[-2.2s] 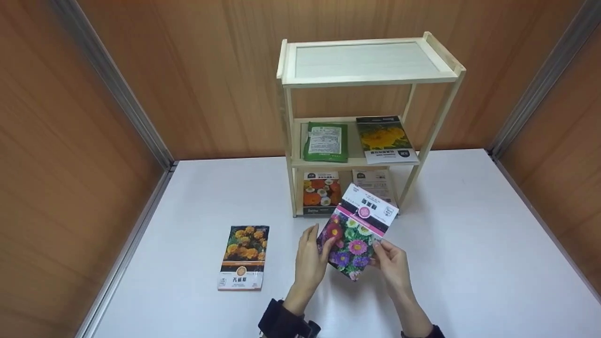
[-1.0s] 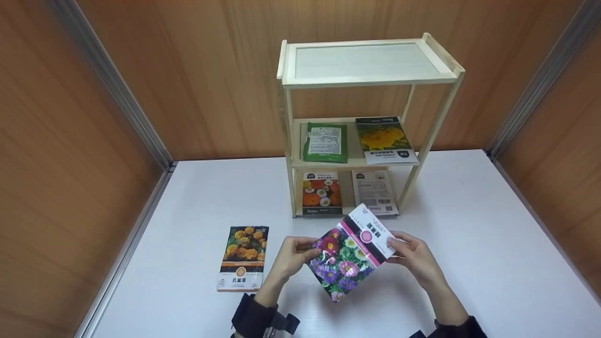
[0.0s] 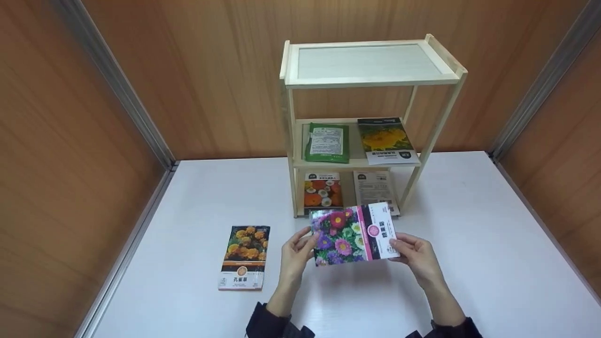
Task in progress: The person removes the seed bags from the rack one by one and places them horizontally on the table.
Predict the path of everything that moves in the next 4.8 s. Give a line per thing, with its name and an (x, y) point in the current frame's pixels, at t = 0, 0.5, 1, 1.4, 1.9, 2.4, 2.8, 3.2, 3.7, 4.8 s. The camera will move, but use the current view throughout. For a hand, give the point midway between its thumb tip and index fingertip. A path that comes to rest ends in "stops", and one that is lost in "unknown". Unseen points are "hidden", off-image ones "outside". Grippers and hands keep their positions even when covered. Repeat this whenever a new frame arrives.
seed bag with purple and pink flowers: (354, 234) (349, 224) (345, 228) (354, 246) (356, 246) (357, 233) (351, 234) (341, 241) (318, 251) (295, 254)
left hand: (309, 232) (324, 238) (318, 236) (323, 238) (322, 235) (332, 247) (326, 252) (315, 257) (293, 265) (269, 270)
right hand: (386, 239) (381, 237) (374, 240) (380, 240) (377, 246) (377, 244) (370, 247) (358, 257) (335, 267) (309, 267)

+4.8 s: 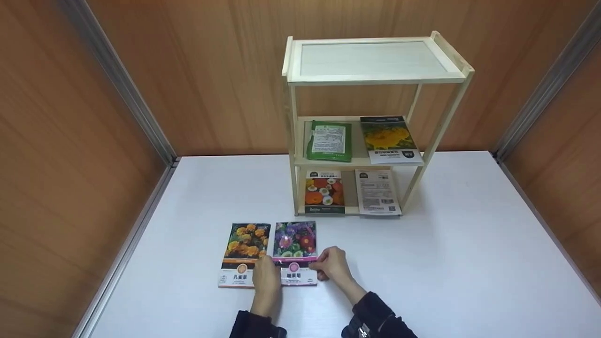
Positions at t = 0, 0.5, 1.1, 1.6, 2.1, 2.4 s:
left hand: (269, 268) (269, 267) (296, 242) (311, 187) (322, 137) (313, 133)
right hand: (309, 266) (310, 266) (324, 252) (342, 205) (347, 140) (347, 134)

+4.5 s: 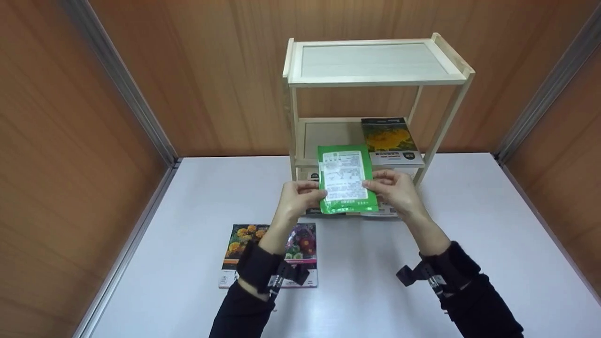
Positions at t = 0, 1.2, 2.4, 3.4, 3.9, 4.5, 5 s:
green and white impatiens seed bag: (347, 179) (349, 237) (355, 230) (359, 229) (357, 231) (352, 240) (349, 251)
left hand: (320, 190) (328, 247) (342, 248) (321, 235) (327, 241) (320, 239) (317, 245)
right hand: (362, 181) (362, 240) (355, 233) (367, 235) (365, 238) (370, 240) (374, 250)

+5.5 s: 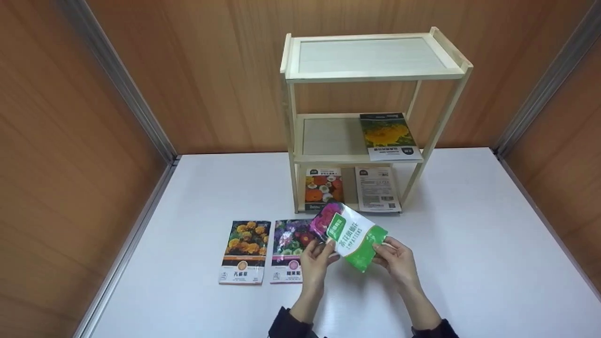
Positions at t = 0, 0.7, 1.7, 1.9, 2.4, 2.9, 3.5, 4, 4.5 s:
green and white impatiens seed bag: (348, 235) (345, 231) (359, 243) (356, 241) (348, 243) stops
left hand: (326, 239) (338, 247) (337, 251) (332, 249) (326, 250) (322, 256) (320, 254) (321, 246) (335, 214)
right hand: (371, 242) (365, 243) (375, 251) (373, 251) (364, 253) (360, 253) (358, 254) (365, 245) (375, 215)

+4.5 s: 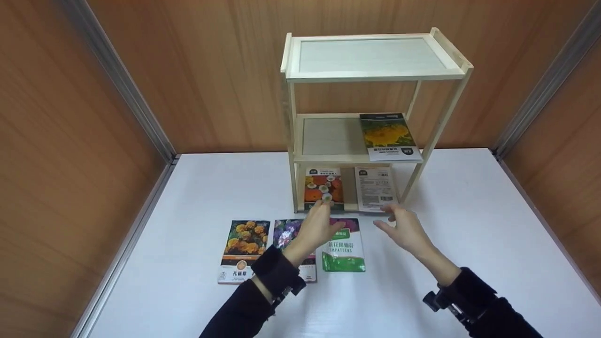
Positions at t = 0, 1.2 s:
left hand: (334, 213) (375, 145)
right hand: (375, 215) (387, 133)

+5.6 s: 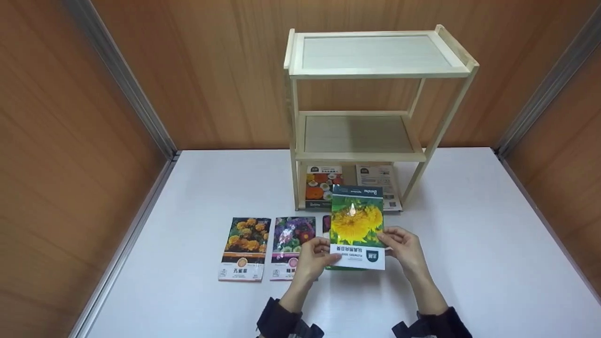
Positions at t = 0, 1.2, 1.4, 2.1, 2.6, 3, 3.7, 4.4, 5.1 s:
yellow sunflower seed bag: (357, 227) (354, 225) (354, 225) (359, 238) (351, 246) (349, 234) (335, 220) (341, 226) (345, 224)
left hand: (332, 251) (338, 246) (337, 247) (330, 253) (321, 255) (317, 240) (332, 236) (326, 239) (323, 237)
right hand: (374, 233) (368, 238) (367, 239) (381, 236) (385, 242) (381, 241) (363, 240) (369, 240) (373, 243)

